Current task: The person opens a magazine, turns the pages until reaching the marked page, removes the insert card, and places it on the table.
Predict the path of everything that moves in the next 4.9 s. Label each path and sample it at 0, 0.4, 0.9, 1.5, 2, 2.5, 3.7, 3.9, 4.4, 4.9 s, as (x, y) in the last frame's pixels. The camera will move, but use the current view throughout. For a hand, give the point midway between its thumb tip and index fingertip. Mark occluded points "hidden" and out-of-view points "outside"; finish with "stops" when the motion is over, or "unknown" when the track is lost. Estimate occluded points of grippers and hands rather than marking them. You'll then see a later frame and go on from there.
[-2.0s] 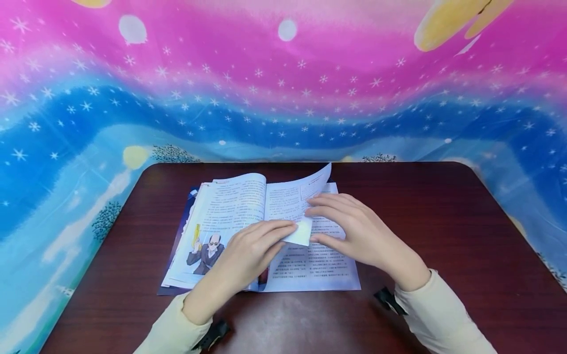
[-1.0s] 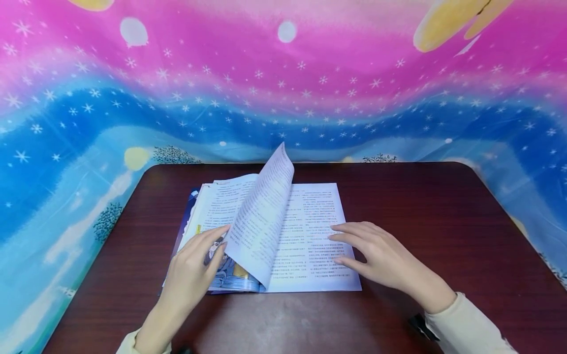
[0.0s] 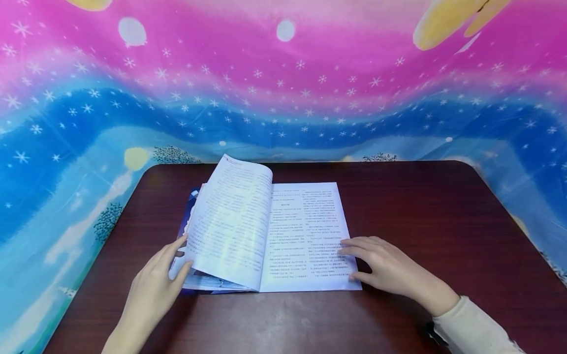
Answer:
left hand: (190, 251) (182, 255) (181, 268) (194, 272) (199, 273) unknown
right hand: (347, 268) (351, 271) (351, 272) (351, 272) (350, 272) (349, 268) (341, 248) (339, 246) (328, 239) (318, 234)

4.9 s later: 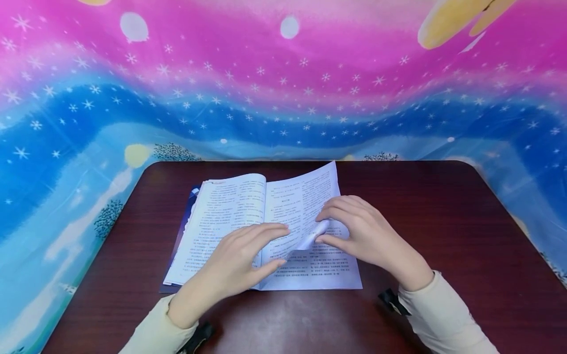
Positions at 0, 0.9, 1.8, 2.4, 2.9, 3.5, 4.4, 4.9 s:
left hand: (290, 249) (311, 242) (270, 235) (226, 239) (204, 245) (187, 252) (187, 269) (191, 268)
right hand: (320, 234) (315, 230) (327, 227) (341, 243) (348, 258) (352, 269) stops

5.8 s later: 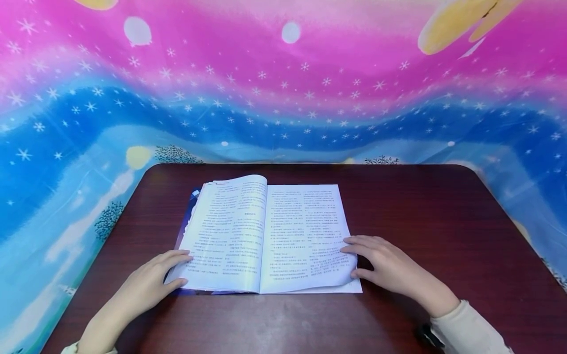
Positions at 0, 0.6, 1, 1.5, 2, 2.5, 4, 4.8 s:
left hand: (191, 271) (190, 270) (191, 267) (206, 246) (259, 247) (303, 247) (279, 241) (235, 242)
right hand: (350, 264) (348, 256) (345, 251) (336, 246) (326, 240) (320, 236) (328, 238) (341, 253)

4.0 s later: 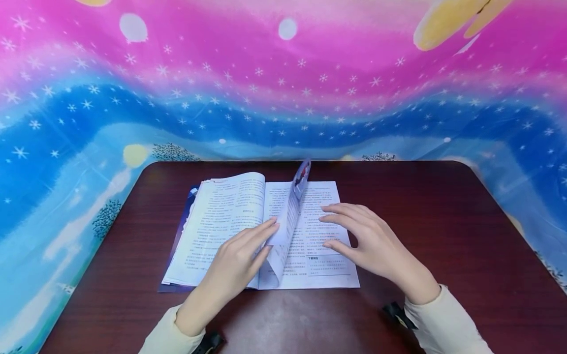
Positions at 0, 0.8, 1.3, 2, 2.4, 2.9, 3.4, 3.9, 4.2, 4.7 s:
left hand: (278, 238) (234, 238) (210, 245) (188, 256) (182, 261) (184, 269) (191, 270) stops
right hand: (325, 234) (339, 248) (346, 257) (352, 267) (351, 268) (351, 268) (351, 269) (350, 267) (348, 262) (346, 253)

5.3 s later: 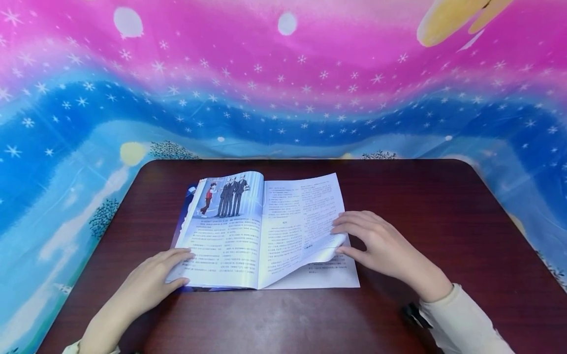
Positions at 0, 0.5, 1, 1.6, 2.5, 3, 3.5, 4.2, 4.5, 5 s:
left hand: (193, 269) (217, 267) (259, 255) (299, 249) (274, 236) (234, 232) (207, 239) (188, 251) (181, 253) (181, 264)
right hand: (339, 244) (331, 238) (320, 234) (308, 233) (310, 228) (324, 241) (337, 253) (345, 265) stops

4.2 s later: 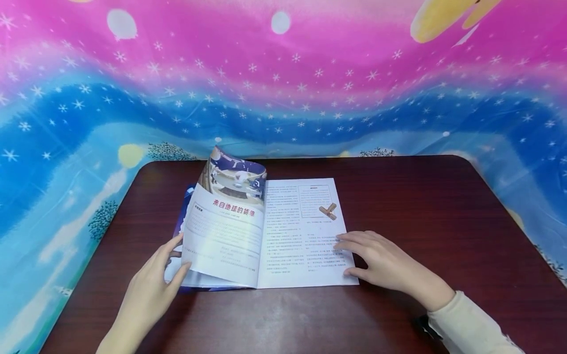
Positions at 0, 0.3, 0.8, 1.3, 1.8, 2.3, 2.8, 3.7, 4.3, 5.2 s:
left hand: (187, 252) (180, 254) (181, 265) (183, 263) (191, 266) (191, 267) (191, 267) (199, 261) (244, 250) (291, 240)
right hand: (343, 263) (346, 264) (346, 264) (346, 263) (346, 264) (344, 260) (342, 252) (328, 237) (312, 230) (298, 226)

